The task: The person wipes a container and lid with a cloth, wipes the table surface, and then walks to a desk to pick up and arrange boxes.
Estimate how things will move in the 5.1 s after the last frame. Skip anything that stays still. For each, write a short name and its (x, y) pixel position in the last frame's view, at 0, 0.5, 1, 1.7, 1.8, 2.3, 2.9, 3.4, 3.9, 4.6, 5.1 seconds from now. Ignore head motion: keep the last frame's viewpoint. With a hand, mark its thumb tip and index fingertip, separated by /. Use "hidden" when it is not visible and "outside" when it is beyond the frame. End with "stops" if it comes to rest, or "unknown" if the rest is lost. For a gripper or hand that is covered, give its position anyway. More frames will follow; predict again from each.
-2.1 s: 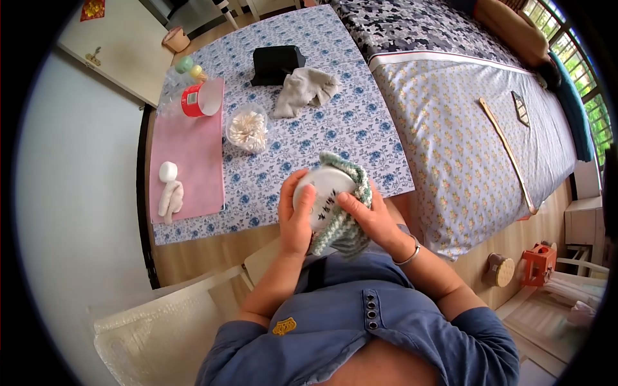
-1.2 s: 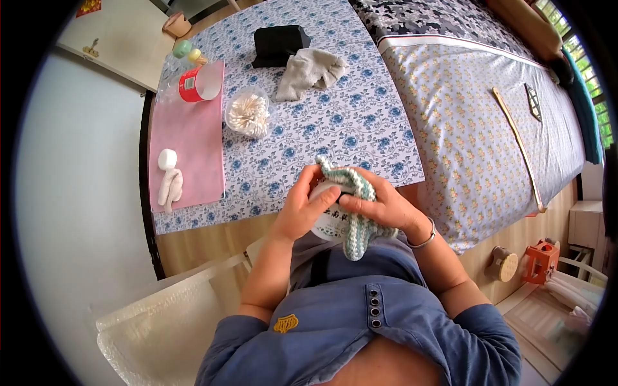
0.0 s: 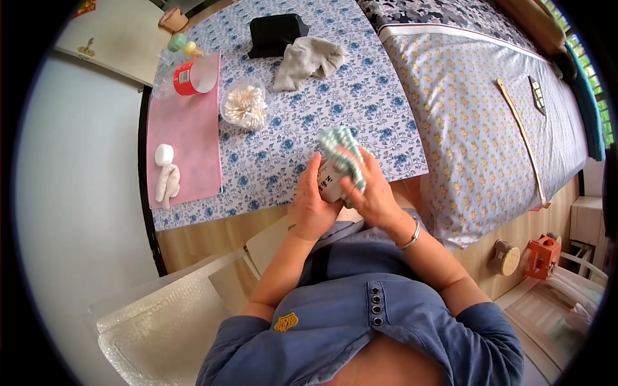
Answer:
white round jar with green label: (331, 181) (351, 171) (346, 177) (352, 176) (350, 176) (352, 177) (352, 174) (340, 174) (318, 183) (327, 181) (336, 181)
green and white knitted cloth: (343, 157) (373, 184) (365, 171) (371, 179) (370, 180) (372, 180) (372, 179) (368, 181) (328, 170) (347, 187) (355, 197)
left hand: (346, 190)/(315, 155) (355, 192)/(332, 157) (352, 190)/(338, 161) (351, 190)/(342, 159) (349, 190)/(342, 158) (350, 188)/(344, 159) (349, 190)/(339, 159) (337, 193)/(325, 162) (337, 198)/(324, 165) (340, 195)/(313, 165) (340, 195)/(317, 159)
right hand: (343, 179)/(343, 154) (374, 145)/(359, 150) (355, 169)/(357, 145) (361, 171)/(359, 144) (358, 170)/(360, 143) (361, 158)/(358, 143) (370, 161)/(360, 147) (367, 160)/(358, 153) (326, 173)/(325, 156) (351, 161)/(339, 157) (365, 158)/(346, 161)

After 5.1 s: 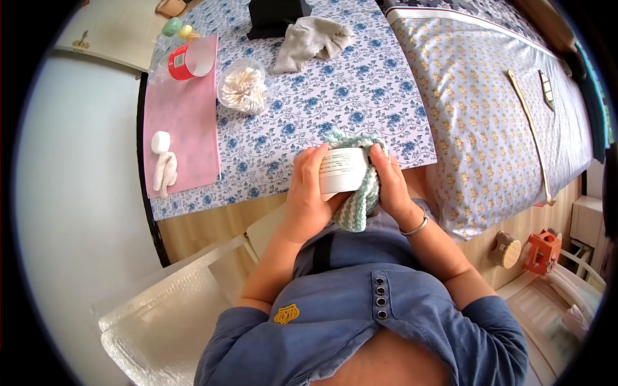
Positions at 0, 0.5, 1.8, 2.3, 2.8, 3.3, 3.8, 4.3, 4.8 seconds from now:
white round jar with green label: (342, 171) (349, 177) (343, 181) (335, 176) (342, 160) (340, 161) (338, 162) (328, 166) (333, 156)
green and white knitted cloth: (361, 188) (380, 205) (362, 200) (358, 182) (359, 188) (356, 187) (356, 185) (334, 149) (349, 174)
left hand: (345, 185)/(322, 147) (365, 196)/(322, 157) (348, 202)/(354, 163) (347, 189)/(324, 150) (327, 162)/(316, 140) (315, 151)/(318, 140) (314, 151)/(320, 141) (315, 146)/(330, 133) (319, 149)/(330, 136)
right hand: (373, 147)/(353, 149) (386, 141)/(360, 152) (368, 155)/(353, 160) (348, 188)/(350, 144) (355, 172)/(357, 144) (349, 175)/(354, 142) (350, 168)/(351, 145) (330, 171)/(328, 134) (342, 147)/(349, 125)

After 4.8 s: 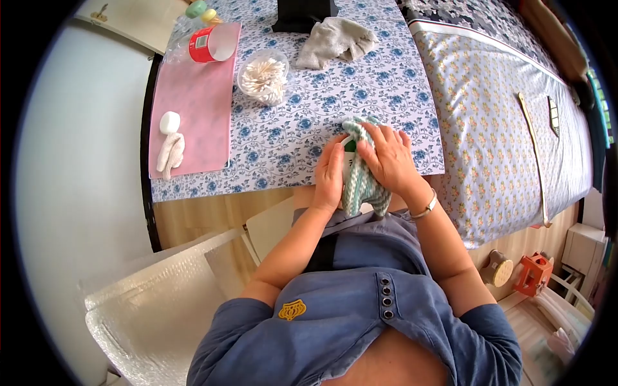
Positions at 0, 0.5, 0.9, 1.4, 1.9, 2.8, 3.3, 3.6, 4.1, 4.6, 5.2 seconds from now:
white round jar with green label: (349, 154) (342, 158) (350, 153) (333, 168) (341, 184) (360, 153) (356, 149) (358, 152) (340, 153) (366, 165) (332, 164)
green and white knitted cloth: (363, 174) (362, 177) (362, 189) (352, 195) (366, 202) (374, 184) (370, 180) (372, 182) (362, 174) (390, 184) (351, 158)
left hand: (336, 146)/(347, 135) (340, 155)/(345, 142) (323, 152)/(327, 133) (322, 166)/(324, 143) (341, 176)/(342, 150) (353, 149)/(350, 135) (345, 138)/(349, 128) (329, 132)/(341, 124) (349, 146)/(349, 139) (370, 198)/(367, 161) (336, 156)/(337, 145)
right hand: (360, 147)/(368, 126) (360, 131)/(362, 136) (366, 160)/(365, 140) (349, 174)/(349, 147) (358, 187)/(360, 156) (380, 157)/(384, 142) (371, 156)/(381, 135) (374, 153)/(375, 136) (363, 147)/(369, 132) (394, 145)/(372, 146) (355, 171)/(352, 141)

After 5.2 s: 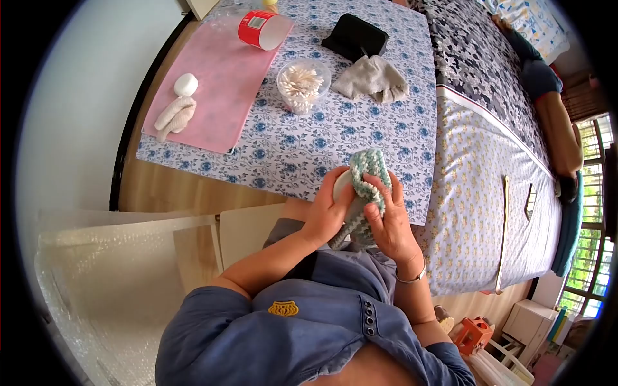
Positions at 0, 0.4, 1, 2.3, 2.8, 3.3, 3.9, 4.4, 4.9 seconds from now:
white round jar with green label: (346, 190) (361, 201) (363, 201) (392, 197) (368, 206) (363, 209) (370, 211) (361, 210) (368, 204)
green and white knitted cloth: (367, 191) (371, 224) (374, 226) (398, 229) (381, 235) (372, 237) (383, 236) (366, 242) (365, 236)
left hand: (352, 184)/(352, 174) (365, 205)/(361, 181) (370, 194)/(367, 176) (388, 199)/(380, 172) (362, 201)/(362, 185) (357, 211)/(353, 193) (381, 216)/(380, 191) (359, 200)/(358, 181) (361, 190)/(363, 176)
right hand: (368, 203)/(372, 177) (389, 188)/(378, 181) (387, 195)/(381, 184) (411, 214)/(416, 191) (387, 222)/(403, 196) (381, 222)/(388, 201) (383, 221)/(388, 203) (383, 214)/(384, 198) (387, 213)/(393, 197)

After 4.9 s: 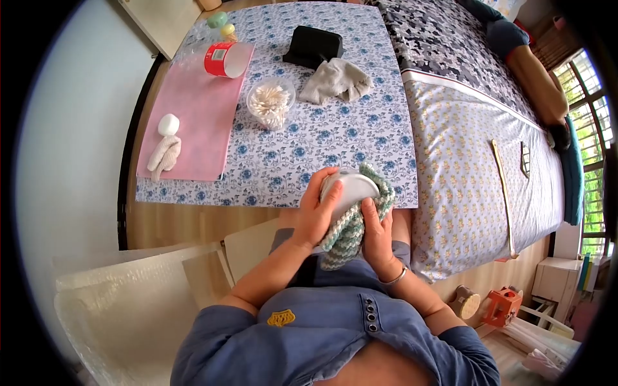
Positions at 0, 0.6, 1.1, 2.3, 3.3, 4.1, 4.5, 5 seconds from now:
white round jar with green label: (348, 196) (348, 191) (349, 199) (346, 195) (340, 204) (339, 186) (320, 222) (329, 188)
green and white knitted cloth: (353, 227) (348, 226) (357, 226) (364, 221) (360, 220) (351, 217) (339, 225) (341, 218)
left hand: (337, 183)/(337, 171) (330, 178)/(333, 168) (333, 181)/(343, 173) (341, 201)/(331, 169) (346, 217)/(335, 176) (330, 182)/(325, 170) (343, 203)/(340, 182) (319, 167)/(313, 159)
right hand: (368, 200)/(372, 184) (365, 197)/(367, 183) (371, 197)/(363, 188) (366, 207)/(365, 179) (359, 195)/(354, 177) (354, 195)/(362, 171) (332, 235)/(338, 194) (343, 197)/(350, 174)

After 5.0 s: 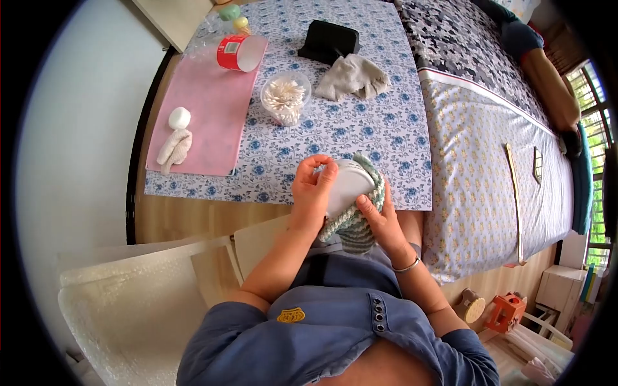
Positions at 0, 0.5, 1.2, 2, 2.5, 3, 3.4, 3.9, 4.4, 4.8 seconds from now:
white round jar with green label: (346, 189) (351, 170) (298, 133) (289, 81) stops
green and white knitted cloth: (355, 219) (372, 195) (329, 187) (383, 114) (363, 28) (375, 73) (390, 89) (414, 195) (412, 194) (407, 195)
light grey rag: (352, 78) (352, 78) (352, 78) (354, 76) outside (333, 34) (346, 29) stops
clear tub of cotton swabs: (286, 97) (286, 97) (283, 91) (271, 52) stops
black plastic stand: (329, 41) (329, 41) (329, 41) (329, 41) (329, 41) (340, 53) (351, 43) stops
left hand: (336, 167)/(330, 158) (347, 181)/(345, 152) (302, 159)/(301, 134) (333, 93)/(331, 84) (297, 18)/(300, 11) (332, 62)/(329, 44) (348, 51)/(340, 35) (348, 130)/(348, 107) (339, 141)/(335, 119) (335, 137)/(334, 118)
right hand: (359, 198)/(366, 174) (370, 186)/(376, 168) (322, 166)/(326, 150) (377, 82)/(385, 79) outside (364, 48)/(370, 42) (388, 65)/(389, 66) (427, 169)/(433, 168) (427, 170)/(433, 170) (417, 184)/(429, 178)

